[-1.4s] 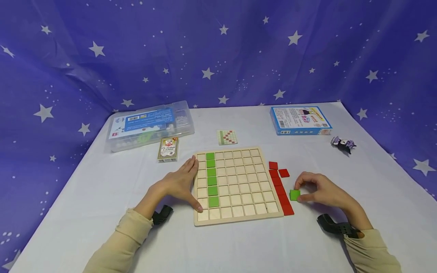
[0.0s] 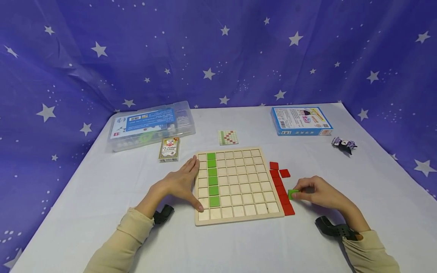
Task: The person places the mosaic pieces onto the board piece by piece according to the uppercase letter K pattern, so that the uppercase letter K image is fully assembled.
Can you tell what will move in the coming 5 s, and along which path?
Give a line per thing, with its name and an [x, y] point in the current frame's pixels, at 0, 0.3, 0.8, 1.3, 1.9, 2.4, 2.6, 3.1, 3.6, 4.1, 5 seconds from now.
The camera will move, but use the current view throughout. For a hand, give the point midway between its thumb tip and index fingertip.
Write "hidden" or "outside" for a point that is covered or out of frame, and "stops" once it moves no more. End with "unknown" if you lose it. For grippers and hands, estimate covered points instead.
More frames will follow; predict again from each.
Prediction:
green square tile: [293, 194] [288, 190] [252, 186] [215, 207] [215, 212] stops
red square tile: [285, 173] [285, 173] [285, 173] [285, 173] [285, 173] [285, 173] [285, 173] [285, 173] [285, 173] [284, 172] [267, 162]
right hand: [292, 198] [286, 191] [252, 189] [215, 207] [216, 212] [214, 213] [213, 213] [228, 188] [291, 159] [284, 174] [266, 162]

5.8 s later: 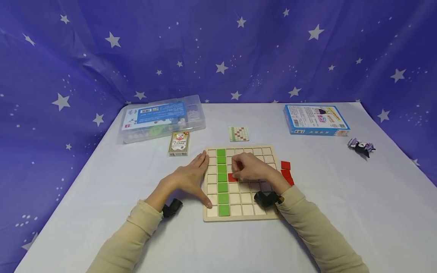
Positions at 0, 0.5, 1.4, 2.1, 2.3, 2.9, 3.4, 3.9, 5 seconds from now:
red square tile: [285, 165] [296, 165] [314, 166] [298, 162] [296, 160] [268, 150] [243, 167] stops
right hand: [233, 175] [250, 169] [318, 158] [299, 164] [295, 162] [268, 148] [242, 166] [243, 167] [287, 165]

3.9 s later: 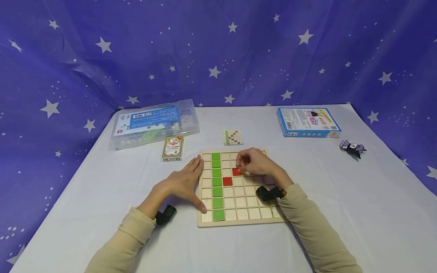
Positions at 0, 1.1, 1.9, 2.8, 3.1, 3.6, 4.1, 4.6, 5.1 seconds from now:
red square tile: [280, 176] [280, 176] [281, 161] [276, 165] [277, 166] [269, 155] [245, 159] stops
right hand: [237, 170] [280, 167] [283, 162] [278, 166] [277, 169] [268, 156] [246, 158] [246, 159] [250, 166]

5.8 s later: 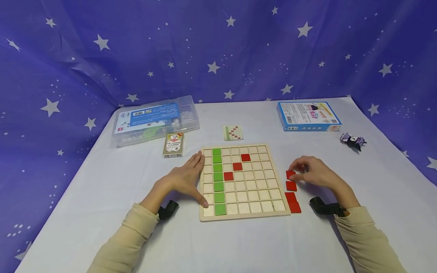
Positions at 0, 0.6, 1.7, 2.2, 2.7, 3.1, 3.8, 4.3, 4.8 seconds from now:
red square tile: [291, 175] [302, 163] [240, 185] stops
red square tile: [291, 186] [291, 186] hidden hidden [315, 168] [305, 166] [252, 192] stops
right hand: [289, 175] [300, 165] [241, 180] [269, 180] [311, 172] [304, 166] [255, 190] [255, 192] [256, 195]

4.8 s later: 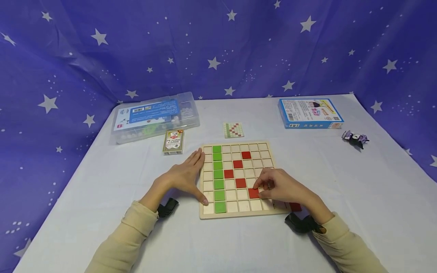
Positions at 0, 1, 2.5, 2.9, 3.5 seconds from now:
red square tile: hidden [301, 171] [269, 205] stops
red square tile: [296, 207] [296, 207] [300, 201] [279, 176] [254, 145]
right hand: [256, 193] [302, 176] [297, 200] unknown

